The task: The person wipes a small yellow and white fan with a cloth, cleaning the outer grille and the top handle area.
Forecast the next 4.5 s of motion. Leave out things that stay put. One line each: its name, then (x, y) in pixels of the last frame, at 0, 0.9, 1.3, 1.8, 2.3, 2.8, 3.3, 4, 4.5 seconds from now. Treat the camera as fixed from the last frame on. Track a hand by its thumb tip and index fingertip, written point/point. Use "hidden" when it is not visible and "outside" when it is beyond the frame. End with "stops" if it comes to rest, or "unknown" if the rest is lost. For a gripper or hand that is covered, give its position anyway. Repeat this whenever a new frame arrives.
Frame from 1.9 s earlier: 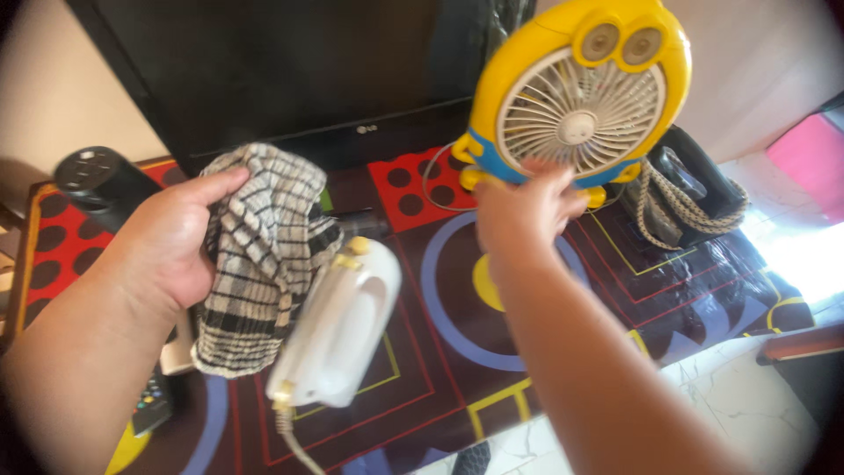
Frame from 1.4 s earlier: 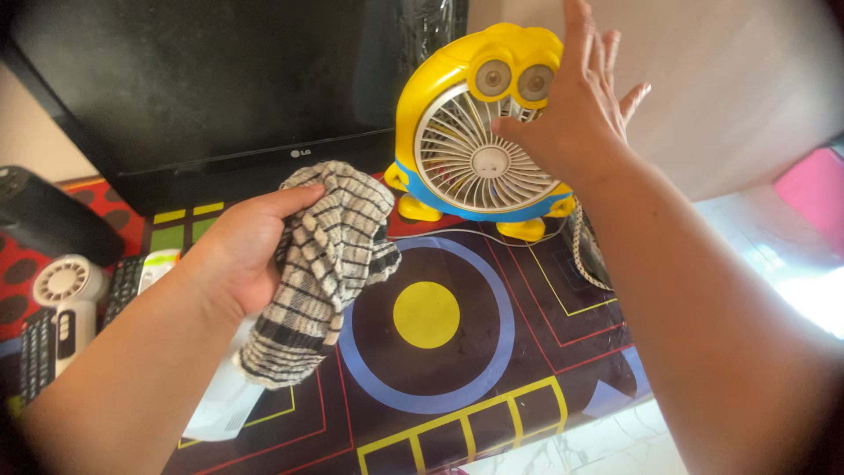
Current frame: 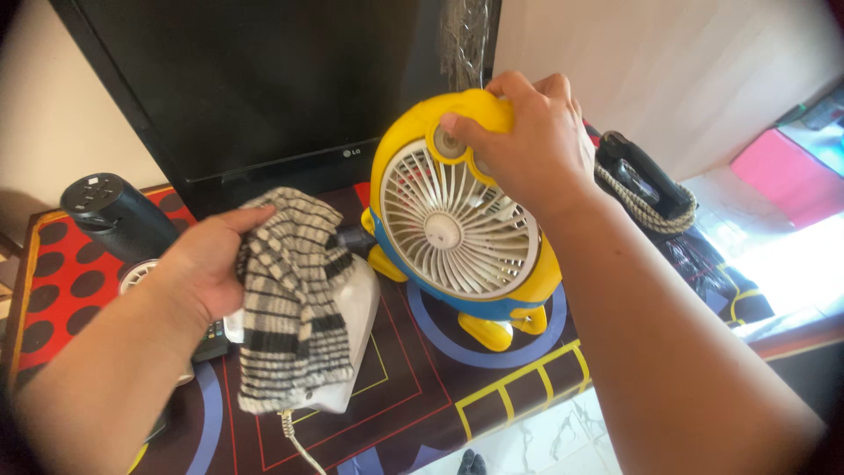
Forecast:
small yellow and white fan: (459, 218) (494, 207) (496, 206) (519, 216) (528, 239) (497, 231) (474, 236) (484, 233) (480, 239)
black and white checked cloth: (294, 301) (368, 197) (374, 262) (403, 279) (352, 236) (465, 95) (410, 120) (451, 100) (487, 109)
left hand: (276, 206)/(305, 214) (364, 122)/(378, 132) (377, 184)/(385, 198) (411, 217)/(418, 228) (326, 167)/(340, 169) (460, 120)/(454, 119) (393, 132)/(409, 106) (443, 132)/(449, 112) (472, 144)/(474, 120)
right hand: (447, 128)/(495, 93) (497, 145)/(536, 103) (504, 157)/(524, 105) (573, 133)/(572, 129) (592, 170)/(572, 150) (543, 127)/(546, 113) (502, 132)/(502, 114) (519, 126)/(518, 114) (510, 135)/(518, 127)

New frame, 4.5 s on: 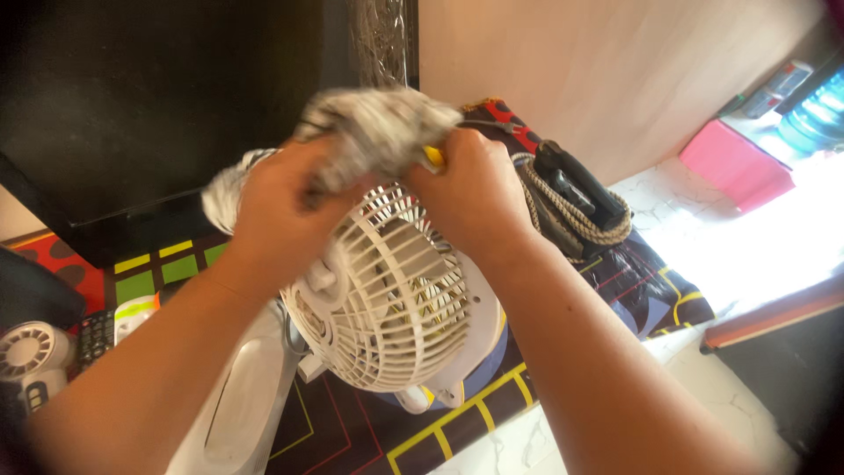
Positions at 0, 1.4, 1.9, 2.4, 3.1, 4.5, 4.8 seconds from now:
small yellow and white fan: (389, 277) (411, 256) (448, 260) (451, 262) (383, 273) (388, 271) (392, 270)
black and white checked cloth: (369, 139) (289, 228) (381, 230) (405, 227) (311, 127) (274, 250) (276, 205)
left hand: (354, 179)/(357, 151) (283, 223)/(288, 202) (364, 284)/(383, 253) (354, 280)/(384, 240) (276, 157)/(286, 135) (290, 215)/(296, 216) (274, 188)/(285, 174)
right hand: (401, 165)/(415, 153) (439, 150)/(441, 131) (482, 152)/(487, 140) (482, 152)/(485, 139) (397, 158)/(403, 140) (412, 151)/(413, 134) (412, 153)/(415, 136)

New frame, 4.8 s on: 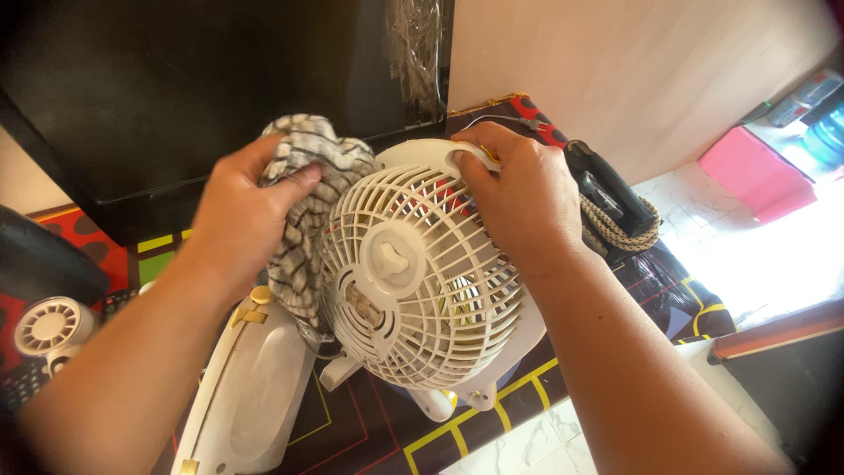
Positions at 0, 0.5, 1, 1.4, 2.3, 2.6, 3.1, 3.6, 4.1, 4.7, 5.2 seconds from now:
small yellow and white fan: (429, 270) (421, 276) (421, 285) (430, 298) (415, 289) (390, 313) (386, 289) (373, 288) (372, 287) (384, 298) (385, 296)
black and white checked cloth: (313, 198) (340, 148) (402, 133) (406, 180) (299, 146) (292, 325) (281, 223) (275, 231) (290, 181) (300, 217) (304, 209)
left hand: (314, 182)/(322, 167) (331, 119)/(342, 126) (417, 160)/(395, 137) (389, 214)/(403, 190) (306, 225)/(308, 195) (255, 393)/(273, 387) (282, 297)/(282, 246) (290, 301)/(296, 259) (307, 267)/(312, 228) (305, 300)/(299, 241) (311, 290)/(326, 245)
right hand: (458, 154)/(460, 136) (454, 162)/(455, 143) (453, 167)/(457, 145) (446, 166)/(454, 151) (427, 170)/(446, 148) (397, 198)/(409, 171) (383, 184)/(399, 149) (335, 170)/(351, 140) (353, 127)/(368, 142) (367, 139)/(369, 145) (360, 139)/(363, 140)

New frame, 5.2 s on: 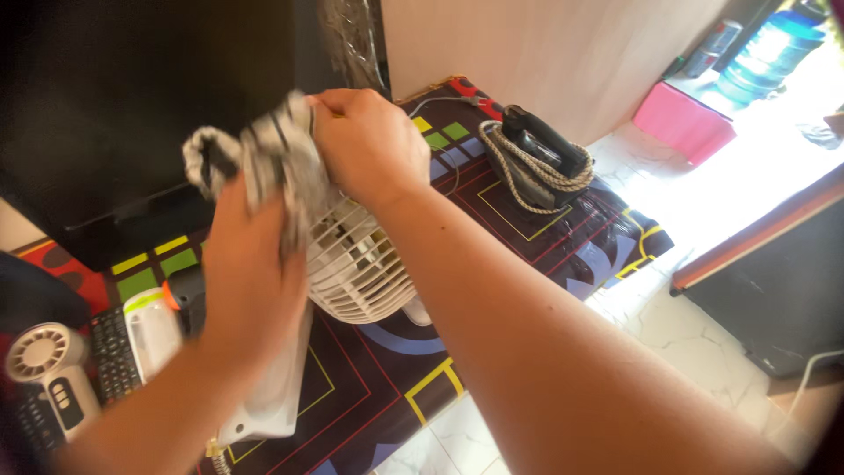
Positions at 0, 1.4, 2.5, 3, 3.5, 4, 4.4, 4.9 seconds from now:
small yellow and white fan: (359, 240) (352, 225) (374, 172) (426, 209) (408, 208) (380, 199) (373, 202) (368, 199)
black and white checked cloth: (274, 161) (247, 178) (210, 160) (359, 112) (307, 95) (247, 132) (245, 132) (260, 193)
left hand: (293, 232)/(299, 190) (230, 168)/(240, 155) (204, 136)/(200, 116) (357, 156)/(362, 126) (309, 154)/(305, 121) (279, 163)/(237, 126) (292, 173)/(211, 117) (293, 196)/(257, 161)
right hand: (311, 101)/(314, 107) (282, 135)/(332, 104) (435, 111)/(433, 91) (410, 98)/(442, 93) (389, 95)/(430, 98) (349, 89)/(400, 98) (338, 89)/(389, 93) (336, 83)/(391, 90)

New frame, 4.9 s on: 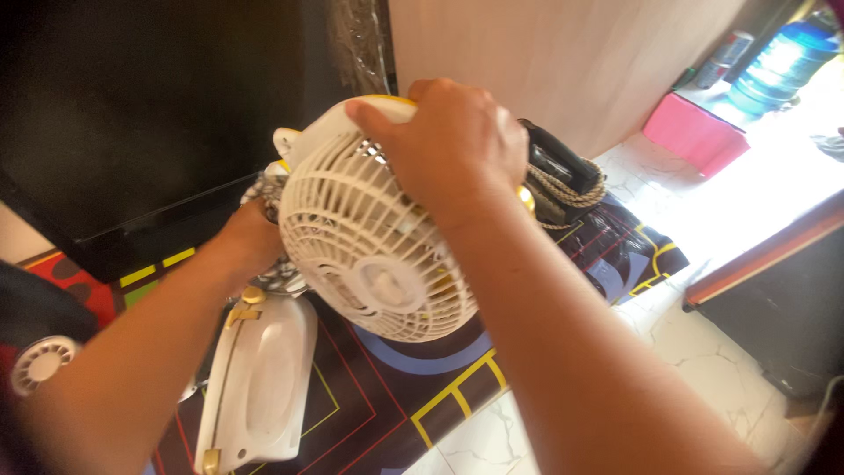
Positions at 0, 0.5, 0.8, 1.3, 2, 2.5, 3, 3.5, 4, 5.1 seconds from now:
small yellow and white fan: (380, 224) (376, 222) (378, 225) (402, 232) (372, 227) (366, 225) (341, 218) (367, 213) (389, 227) (391, 224)
black and white checked cloth: (270, 211) (260, 203) (251, 155) (286, 177) (256, 186) (255, 158) (241, 86) (275, 116) (337, 156) (345, 146)
left hand: (303, 215)/(268, 178) (275, 230)/(263, 203) (289, 153)/(303, 159) (306, 155)/(296, 152) (241, 178)/(248, 145) (245, 155)/(253, 118) (263, 113)/(255, 97) (270, 140)/(273, 100) (343, 219)/(340, 218) (376, 214)/(357, 209)
right hand: (351, 109)/(405, 115) (346, 107)/(400, 110) (347, 109)/(402, 116) (385, 118)/(434, 123) (392, 73)/(407, 126) (380, 84)/(399, 85) (336, 94)/(328, 83) (360, 98)/(374, 137) (397, 85)/(391, 128) (406, 84)/(389, 128)

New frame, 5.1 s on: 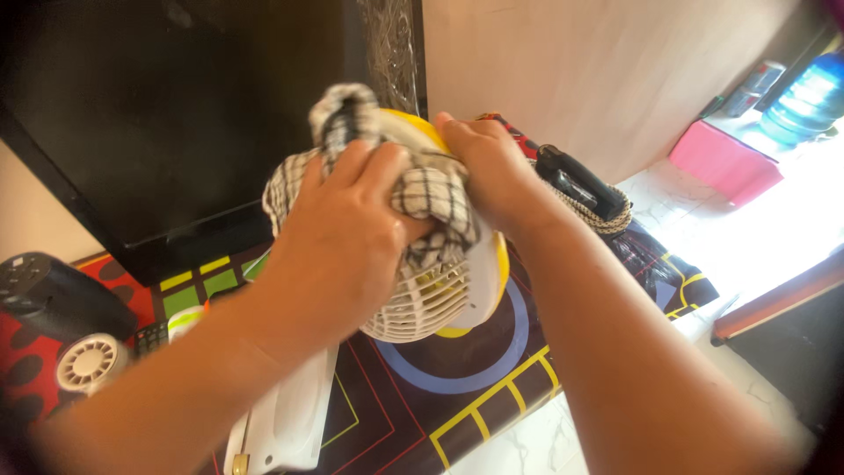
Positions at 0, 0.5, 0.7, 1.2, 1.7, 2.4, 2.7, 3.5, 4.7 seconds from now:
small yellow and white fan: (422, 244) (427, 244) (428, 246) (406, 234) (420, 226) (427, 233) (428, 237) (422, 238) (419, 232)
black and white checked cloth: (389, 172) (398, 157) (403, 185) (283, 240) (363, 173) (312, 175) (318, 178) (315, 141) (307, 231)
left hand: (414, 235)/(396, 229) (409, 245)/(435, 211) (411, 258)/(437, 241) (351, 284)/(340, 227) (408, 214)/(365, 152) (439, 193)/(441, 168) (439, 204)/(456, 181) (438, 191)/(442, 175) (425, 209)/(442, 178)

